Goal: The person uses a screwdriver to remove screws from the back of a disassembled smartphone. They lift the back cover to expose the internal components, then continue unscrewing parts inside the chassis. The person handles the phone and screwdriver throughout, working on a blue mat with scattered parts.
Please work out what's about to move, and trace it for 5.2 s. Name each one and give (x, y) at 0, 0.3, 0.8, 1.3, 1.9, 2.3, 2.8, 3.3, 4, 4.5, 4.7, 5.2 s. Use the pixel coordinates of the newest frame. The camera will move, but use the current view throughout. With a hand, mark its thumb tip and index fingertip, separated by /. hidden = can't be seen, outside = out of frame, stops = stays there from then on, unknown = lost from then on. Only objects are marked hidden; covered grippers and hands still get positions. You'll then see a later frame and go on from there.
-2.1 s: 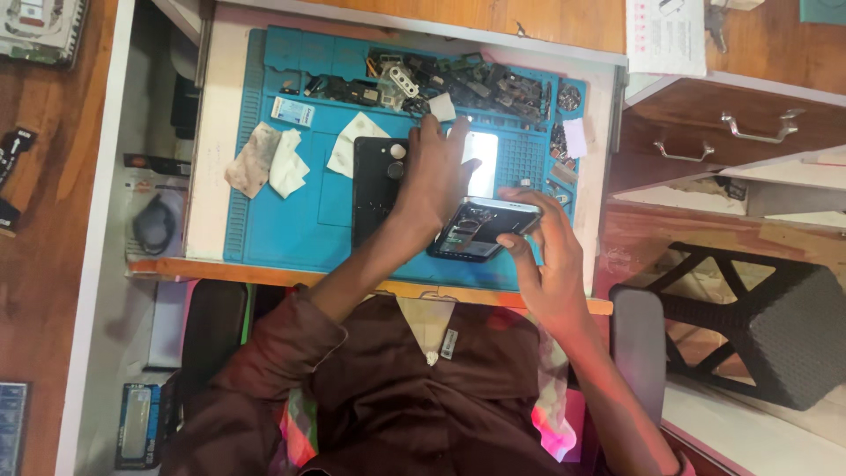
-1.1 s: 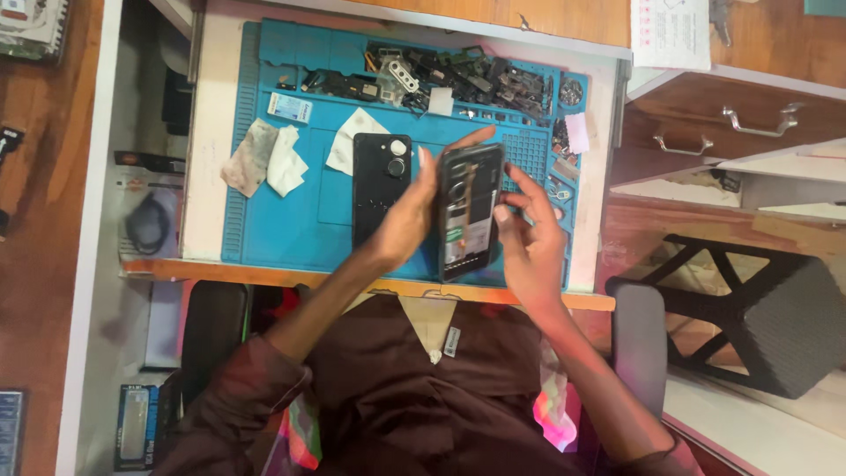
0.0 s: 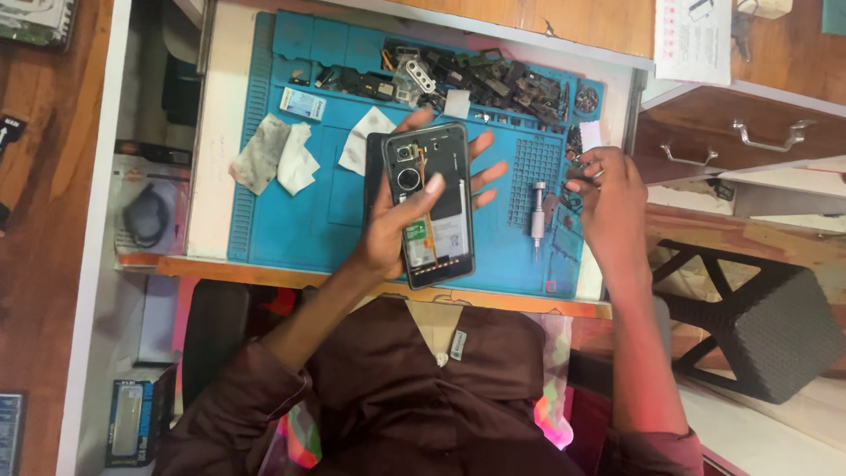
smartphone with exposed internals: (431, 205) (414, 204) (427, 230) (437, 235) (436, 227) (435, 223) (405, 198) (400, 197) (387, 192) (367, 197) (352, 195) (336, 181)
thin metal pry tool: hidden (575, 177) (556, 206) (488, 194) (488, 185) (489, 180) (489, 173) (468, 174) (461, 174) (446, 166) (439, 171) (426, 195)
left hand: (434, 183)/(430, 117) (379, 153)/(418, 148) (423, 182)/(438, 196) (446, 194)/(462, 188) (457, 199)/(463, 197) (456, 190)/(458, 180) (427, 162)/(429, 156) (427, 169)/(420, 157) (412, 157)/(416, 151) (398, 161)/(400, 154) (386, 159)/(386, 151) (356, 136)/(354, 137)
right hand: (584, 183)/(586, 161) (593, 190)/(587, 160) (532, 197)/(532, 178) (492, 196)/(494, 181) (485, 201)/(499, 198) (481, 194)/(495, 190) (464, 162)/(455, 153) (450, 163)/(449, 170) (470, 155)/(455, 153) (425, 161)/(419, 147) (418, 164)/(409, 149) (401, 191)/(407, 177)

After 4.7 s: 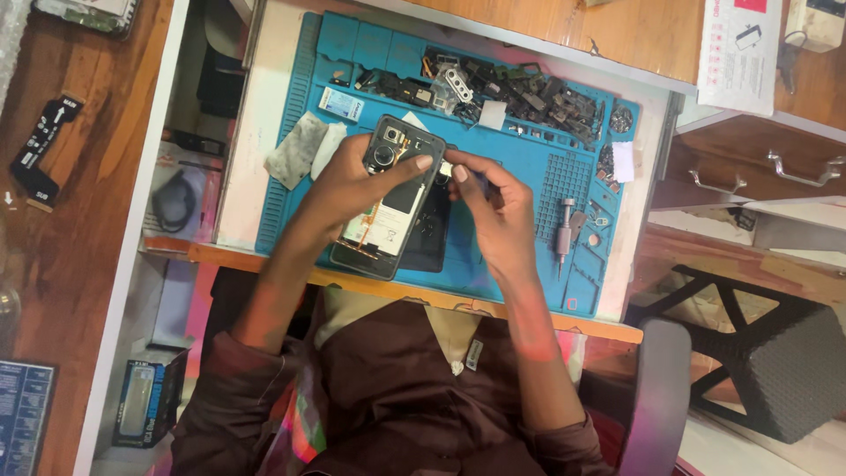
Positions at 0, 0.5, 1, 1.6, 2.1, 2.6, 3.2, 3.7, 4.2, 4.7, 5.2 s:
smartphone with exposed internals: (389, 197) (373, 182) (405, 167) (503, 159) (424, 158) (398, 147) (432, 172) (445, 193) (455, 208) (445, 200) (456, 215)
thin metal pry tool: (476, 181) (459, 203) hidden hidden hidden (498, 206) (485, 190) (504, 189) (496, 173) (523, 177) (508, 202)
left hand: (426, 164)/(425, 156) (400, 139)/(395, 139) (429, 180)/(427, 157) (436, 173)/(417, 91) (403, 140)/(438, 165) (392, 142)/(421, 175) (420, 153)/(466, 198) (437, 163)/(498, 168) (439, 189)/(482, 169) (428, 176)/(485, 206) (439, 189)/(492, 161)
right hand: (457, 172)/(447, 157) (435, 197)/(442, 183) (491, 200)/(458, 235) (510, 195)/(496, 182) (512, 199)/(496, 173) (494, 212)/(481, 195) (489, 195)/(473, 206) (531, 169)/(507, 194) (518, 159)/(487, 190) (493, 166)/(503, 154) (475, 192)/(483, 162)

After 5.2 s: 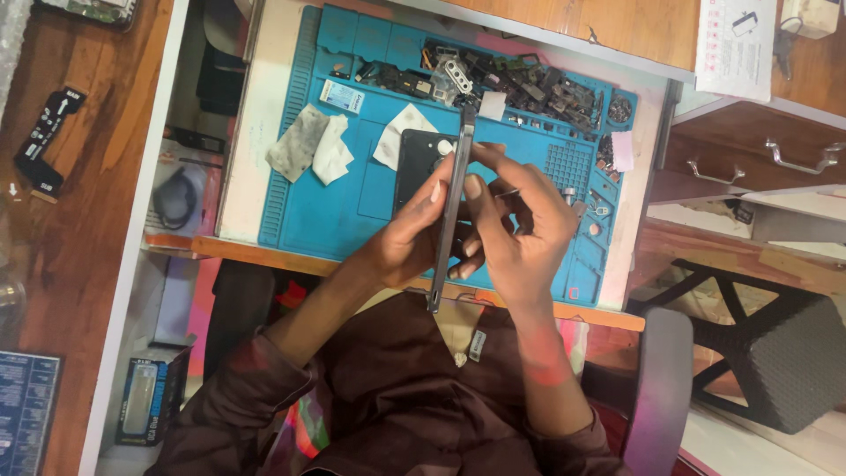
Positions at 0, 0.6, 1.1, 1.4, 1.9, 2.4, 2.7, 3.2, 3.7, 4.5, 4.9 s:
smartphone with exposed internals: (452, 208) (439, 240) (417, 158) (424, 154) (423, 151) (421, 154) (421, 153) (415, 152) (427, 156) stops
thin metal pry tool: (504, 194) (508, 223) (511, 246) (507, 242) (503, 232) (492, 222) hidden hidden hidden (495, 215) (494, 207)
left hand: (435, 181)/(488, 153) (426, 236)/(463, 184) (411, 147)/(418, 107) (426, 146)/(428, 97) (427, 143)/(425, 96) (432, 149)/(419, 104) (434, 156)/(417, 110) (424, 149)/(415, 106) (438, 158)/(423, 105) (427, 146)/(426, 104) (433, 150)/(430, 111)
right hand: (471, 184)/(478, 154) (507, 216)/(504, 162) (494, 246)/(493, 223) (491, 229)/(488, 210) (489, 229)/(491, 210) (484, 223)/(492, 210) (476, 219)/(482, 206) (476, 213)/(484, 206) (479, 215)/(483, 201) (487, 213)/(492, 199) (485, 200)/(490, 185)

